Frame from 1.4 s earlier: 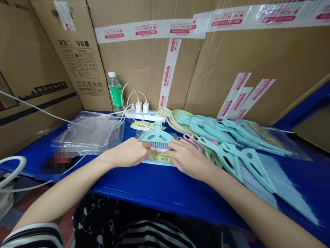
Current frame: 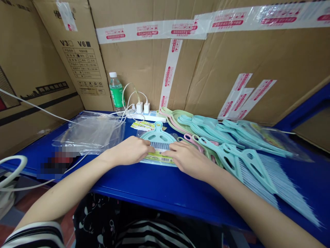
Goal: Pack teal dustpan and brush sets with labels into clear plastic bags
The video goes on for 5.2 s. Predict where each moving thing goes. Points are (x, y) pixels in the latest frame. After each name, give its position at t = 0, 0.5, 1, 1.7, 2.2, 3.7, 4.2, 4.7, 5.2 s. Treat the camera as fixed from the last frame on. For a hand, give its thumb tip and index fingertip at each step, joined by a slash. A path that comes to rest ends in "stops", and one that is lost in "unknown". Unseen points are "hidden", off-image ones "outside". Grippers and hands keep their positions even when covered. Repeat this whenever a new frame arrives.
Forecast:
left hand: (145, 151)/(153, 155) (146, 152)/(156, 155) (145, 153)/(156, 156) (142, 151)/(149, 157) (137, 149)/(146, 157) (141, 145)/(138, 146) (143, 140)/(140, 133) (141, 138)/(139, 127) (139, 138)/(139, 128)
right hand: (174, 156)/(163, 158) (175, 156)/(162, 158) (174, 157)/(162, 158) (179, 153)/(175, 160) (182, 153)/(181, 162) (179, 151)/(176, 152) (179, 148)/(177, 142) (178, 150)/(176, 142) (182, 146)/(176, 142)

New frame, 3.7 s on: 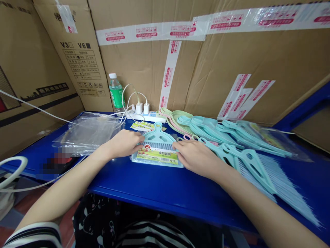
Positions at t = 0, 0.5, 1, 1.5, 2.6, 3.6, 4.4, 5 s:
left hand: (141, 145)/(138, 147) (143, 140)/(140, 133) (141, 139)/(139, 128) (139, 139)/(139, 128) (138, 139)/(140, 128) (138, 139)/(140, 130) (137, 140)/(138, 131) (134, 136)/(138, 126)
right hand: (179, 151)/(176, 153) (178, 149)/(176, 142) (178, 150)/(175, 143) (182, 147)/(175, 142) (179, 146)/(172, 141) (174, 150)/(169, 147) (174, 149)/(171, 143) (174, 141)/(169, 137)

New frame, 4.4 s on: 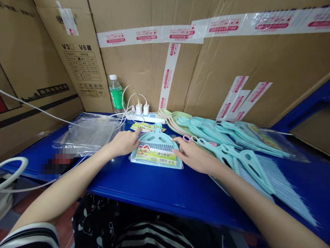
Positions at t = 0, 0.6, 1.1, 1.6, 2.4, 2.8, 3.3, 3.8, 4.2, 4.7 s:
bagged teal dustpan and brush set: (157, 148) (155, 146) (156, 144) (154, 157) (159, 146) (162, 142) (164, 137) (172, 139) (186, 143) (202, 148)
left hand: (137, 140)/(138, 132) (134, 137)/(138, 126) (136, 137)/(138, 128) (142, 131)/(140, 128) (140, 120)/(138, 125) (139, 121)/(140, 127) (139, 122)/(139, 126) (143, 123)/(145, 128) (154, 132)/(154, 135) (163, 140)/(166, 145)
right hand: (174, 149)/(171, 144) (173, 142)/(168, 138) (173, 143)/(171, 132) (176, 145)/(168, 131) (170, 139)/(171, 133) (173, 136)/(177, 121) (172, 156)/(163, 144) (190, 169)/(169, 160) (194, 168)/(172, 159) (206, 171)/(186, 159)

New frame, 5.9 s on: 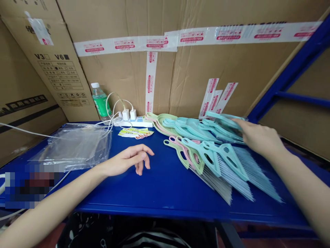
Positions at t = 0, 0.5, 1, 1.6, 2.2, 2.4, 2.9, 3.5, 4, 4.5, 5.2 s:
teal dustpan: (191, 129) (191, 129) (191, 129) (191, 129) (191, 129) (191, 129) (191, 129) (191, 129) (192, 127) (184, 122) (139, 155)
teal hand brush: (237, 163) (237, 163) (237, 163) (236, 163) (220, 158) (214, 157) (211, 156) (210, 156) (209, 155) (211, 155) (193, 156)
left hand: (150, 154)/(153, 157) (151, 157)/(154, 159) (152, 159)/(155, 160) (152, 160)/(156, 161) (152, 162)/(155, 163) (152, 163)/(155, 163) (151, 163)/(155, 163) (154, 146)/(160, 146) (181, 124)/(182, 125) (157, 107)/(158, 110) (113, 135)/(113, 138)

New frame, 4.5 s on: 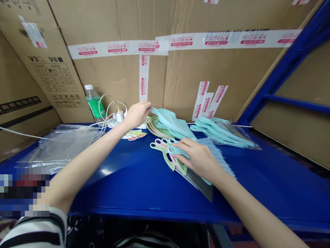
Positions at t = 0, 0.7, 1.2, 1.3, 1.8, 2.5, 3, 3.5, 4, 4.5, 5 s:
teal dustpan: (174, 124) (123, 157) (130, 169) (130, 169) (132, 170) (129, 170) (129, 172) (127, 174) (126, 174) stops
teal hand brush: (199, 157) (178, 158) (139, 164) (137, 163) (134, 165) (130, 166) (129, 167) (128, 170) stops
left hand: (149, 110)/(150, 112) (102, 137)/(103, 140) (104, 167)/(100, 164) (105, 166)/(105, 156) (105, 168)/(106, 161) (103, 170)/(110, 161) (112, 161)/(110, 165) (110, 165)/(113, 166) (117, 163)/(107, 167) (115, 165)/(105, 167) (114, 167)/(104, 169)
right hand: (174, 152)/(171, 148) (152, 152)/(152, 147) (111, 159)/(115, 151) (110, 158)/(114, 150) (115, 164)/(111, 155) (123, 178)/(119, 161) (124, 177)/(120, 158) (123, 193)/(117, 164) (121, 190)/(124, 157) (121, 183)/(131, 155) (126, 180)/(137, 154)

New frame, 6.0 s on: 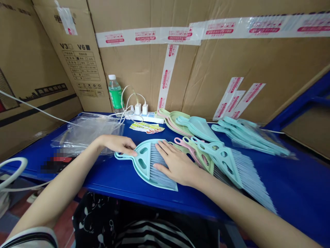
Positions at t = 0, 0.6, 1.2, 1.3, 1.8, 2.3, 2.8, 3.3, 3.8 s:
left hand: (139, 157)/(127, 160) (138, 158)/(129, 161) (136, 158)/(127, 161) (136, 157)/(127, 160) (138, 155)/(129, 156) (139, 155)/(128, 154) (138, 155)/(128, 154) (144, 146)/(138, 144) (158, 131)/(157, 132)
right hand: (152, 165)/(154, 146) (154, 164)/(159, 145) (161, 154)/(165, 138) (165, 150)/(161, 137) (156, 159)/(157, 162) (157, 156)/(160, 160) (162, 157)/(164, 162) (169, 157)/(169, 164) (169, 157)/(169, 163)

